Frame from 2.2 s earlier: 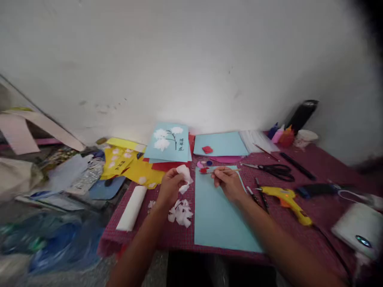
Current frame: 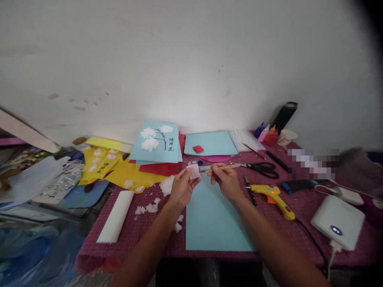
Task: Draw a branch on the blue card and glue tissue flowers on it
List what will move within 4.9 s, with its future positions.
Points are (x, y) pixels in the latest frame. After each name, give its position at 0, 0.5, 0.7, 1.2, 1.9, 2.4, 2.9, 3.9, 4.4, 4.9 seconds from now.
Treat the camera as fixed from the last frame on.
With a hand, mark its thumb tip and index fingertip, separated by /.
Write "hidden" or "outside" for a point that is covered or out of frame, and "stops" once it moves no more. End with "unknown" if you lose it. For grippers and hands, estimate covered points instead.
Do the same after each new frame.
small white tissue square: (193, 171) (195, 172) (196, 174) (195, 173) (196, 175) (197, 175) (199, 176) (171, 187) hidden hidden
left hand: (193, 168)/(193, 169) (193, 170)/(194, 172) (196, 176)/(195, 171) (198, 174)/(197, 171) (198, 175)/(197, 173) (200, 175)/(199, 175) (201, 176)/(202, 176) (171, 188)/(174, 185) (162, 196)/(167, 192) (164, 187)/(167, 190)
right hand: (214, 167)/(212, 169) (209, 169)/(207, 170) (210, 168)/(209, 169) (209, 169)/(208, 170) (206, 174)/(205, 173) (208, 174)/(207, 171) (209, 175)/(208, 174) (211, 170)/(210, 173) (208, 172)/(208, 175) (207, 173)/(207, 175)

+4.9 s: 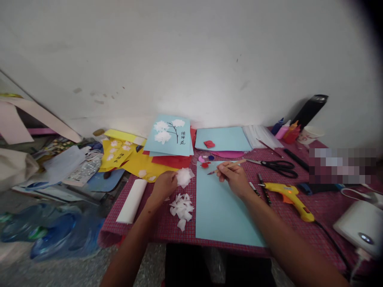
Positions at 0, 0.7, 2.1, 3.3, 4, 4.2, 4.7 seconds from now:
thin wooden paintbrush: (227, 167) (232, 163) (195, 168) (219, 165) (225, 163) stops
small white tissue square: (182, 177) (194, 165) (183, 169) (205, 168) (202, 166) (204, 167) (206, 167)
left hand: (175, 178)/(178, 181) (191, 163)/(190, 164) (179, 166)/(179, 167) (210, 170)/(208, 170) (206, 166)/(204, 167) (206, 167)/(206, 166) (208, 170)/(209, 166)
right hand: (220, 167)/(219, 169) (224, 163)/(223, 163) (187, 175)/(191, 178) (208, 169)/(213, 173) (224, 157)/(218, 163) (219, 160)/(216, 164) (219, 158)/(217, 163)

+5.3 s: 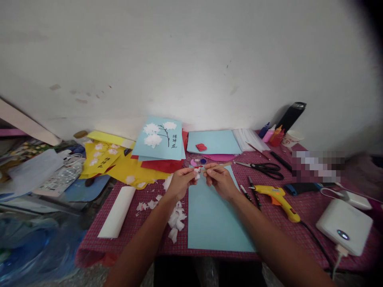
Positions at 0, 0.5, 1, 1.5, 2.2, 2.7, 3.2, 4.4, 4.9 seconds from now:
thin wooden paintbrush: (215, 167) (216, 167) (215, 167) (216, 167) (216, 167) (216, 168) (217, 169) (217, 168) (201, 191)
small white tissue square: (197, 173) (197, 173) (198, 173) (199, 174) (200, 174) (201, 175) (199, 174) (187, 211) (187, 211)
left hand: (199, 172)/(199, 172) (199, 171)/(197, 173) (198, 171)/(198, 174) (201, 172)/(201, 176) (202, 173)/(202, 174) (203, 175)/(203, 177) (201, 175)/(201, 174) (177, 188)/(179, 190) (175, 181)/(175, 185)
right hand: (207, 170)/(205, 168) (208, 169)/(206, 168) (207, 169)/(206, 171) (208, 171)/(208, 168) (207, 170)/(207, 171) (208, 169)/(207, 172) (207, 170)/(208, 173) (210, 169)/(211, 172) (193, 199)/(195, 198)

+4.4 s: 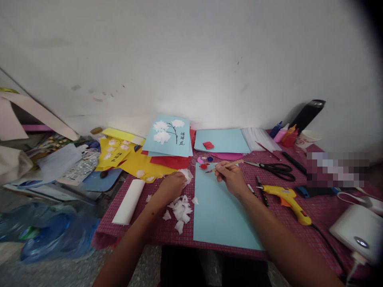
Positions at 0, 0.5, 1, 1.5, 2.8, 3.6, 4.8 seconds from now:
thin wooden paintbrush: (224, 166) (207, 187) (232, 163) (222, 163) (223, 165) (224, 165) (228, 163)
small white tissue square: (185, 175) (185, 179) (199, 162) (202, 165) (204, 169) (207, 169) (202, 169)
left hand: (184, 183)/(186, 186) (182, 176)/(182, 180) (202, 162)/(200, 160) (204, 167)/(204, 163) (207, 169)/(207, 170) (209, 169)/(209, 171) (202, 170)/(203, 168)
right hand: (217, 166)/(218, 169) (199, 194)/(201, 193) (224, 162)/(223, 161) (217, 165)/(215, 164) (215, 167)/(214, 166) (216, 168)/(215, 167) (222, 162)/(221, 165)

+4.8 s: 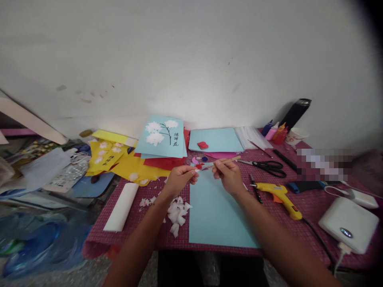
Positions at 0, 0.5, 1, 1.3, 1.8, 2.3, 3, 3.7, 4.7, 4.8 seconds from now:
thin wooden paintbrush: (221, 163) (217, 165) (217, 166) (217, 166) (219, 165) (216, 165) (218, 165) (213, 166) stops
small white tissue square: (196, 170) (175, 202) hidden hidden hidden hidden hidden hidden hidden hidden
small white tissue square: hidden hidden (177, 180) (176, 180) (190, 170) (185, 169) (179, 165) (194, 173) stops
left hand: (197, 171)/(197, 169) (173, 204)/(178, 198) (172, 185)/(174, 189) (170, 180)/(172, 184) (191, 168)/(188, 167) (185, 167)/(187, 170) (178, 165)/(181, 162) (193, 170)/(196, 170) (197, 174)/(199, 176) (197, 175)/(199, 176)
right hand: (216, 162)/(215, 165) (211, 166)/(210, 169) (211, 166)/(210, 169) (210, 166)/(210, 170) (213, 164)/(211, 165) (211, 165)/(210, 167) (211, 165)/(211, 166) (207, 169)/(205, 169) stops

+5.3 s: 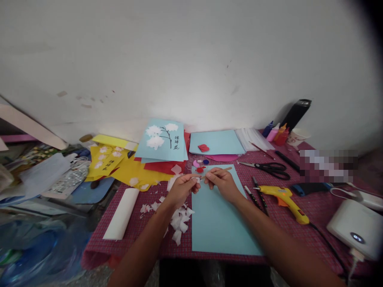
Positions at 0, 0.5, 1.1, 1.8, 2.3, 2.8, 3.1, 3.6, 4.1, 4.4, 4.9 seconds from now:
thin wooden paintbrush: (215, 174) (214, 173) (214, 171) (215, 173) (214, 174) (213, 174) (214, 173) (214, 173) (221, 168) (216, 169) (213, 171)
small white tissue square: (197, 180) (198, 181) (201, 181) (201, 184) (198, 181) (191, 182) (178, 201) hidden hidden hidden hidden
small white tissue square: (177, 169) (177, 169) (177, 169) (177, 169) (177, 169) (177, 169) (177, 169) (178, 170) (188, 172) (193, 174) (196, 182)
left hand: (199, 179)/(201, 178) (198, 180)/(202, 177) (202, 184)/(205, 177) (201, 184)/(203, 172) (198, 179)/(200, 170) (188, 180)/(192, 173) (176, 204)/(183, 197) (173, 174)/(180, 170) (189, 172)/(188, 174) (195, 175)/(193, 174) (197, 182)/(199, 180)
right hand: (208, 174)/(207, 179) (208, 174)/(208, 178) (210, 174)/(208, 172) (209, 174)/(210, 178) (209, 175)/(207, 174) (209, 175)/(207, 174) (210, 174)/(209, 173) (210, 174)/(209, 174) (216, 169)/(214, 168) (211, 171)/(210, 171) (208, 173)/(208, 173)

